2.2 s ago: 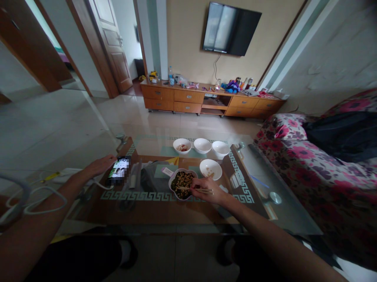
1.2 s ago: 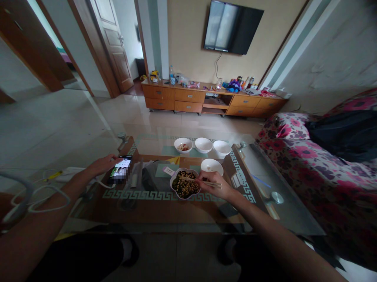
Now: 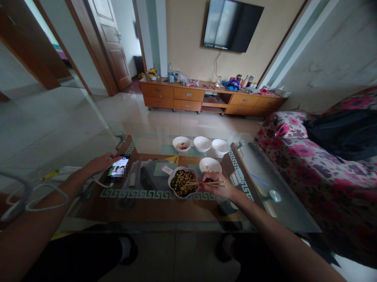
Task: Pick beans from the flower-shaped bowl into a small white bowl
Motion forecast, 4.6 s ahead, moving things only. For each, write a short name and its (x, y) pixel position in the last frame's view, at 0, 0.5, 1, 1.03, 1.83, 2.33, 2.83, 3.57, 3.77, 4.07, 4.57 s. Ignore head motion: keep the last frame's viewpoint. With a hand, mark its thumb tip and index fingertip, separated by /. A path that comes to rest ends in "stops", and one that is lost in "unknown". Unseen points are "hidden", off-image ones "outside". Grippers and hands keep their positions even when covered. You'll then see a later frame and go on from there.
wooden chopsticks: (205, 184) (204, 185) (205, 184) (205, 184) (206, 184) (219, 162) (217, 151) (218, 152) (218, 152) (222, 151) (222, 153)
right hand: (200, 184)/(204, 187) (199, 185)/(202, 188) (199, 185)/(202, 188) (199, 185)/(202, 188) (200, 183)/(204, 187) (210, 160)/(212, 163) (211, 148)/(213, 153) (211, 150)/(213, 154) (210, 151)/(213, 155) (215, 147)/(218, 153) (215, 149)/(218, 154)

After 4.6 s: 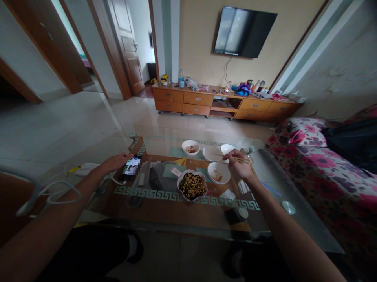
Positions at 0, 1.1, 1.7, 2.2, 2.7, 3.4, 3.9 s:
wooden chopsticks: (232, 158) (219, 183) (211, 185) (209, 188) (209, 189) (230, 172) (233, 174)
left hand: (133, 154)/(128, 161) (190, 234)/(179, 222) (187, 236)/(181, 222) (181, 241)/(181, 222) stops
right hand: (225, 153)/(228, 158) (211, 179)/(214, 185) (206, 184)/(207, 189) (204, 187)/(206, 190) (205, 189)/(207, 192) (224, 171)/(227, 175) (226, 173)/(228, 175)

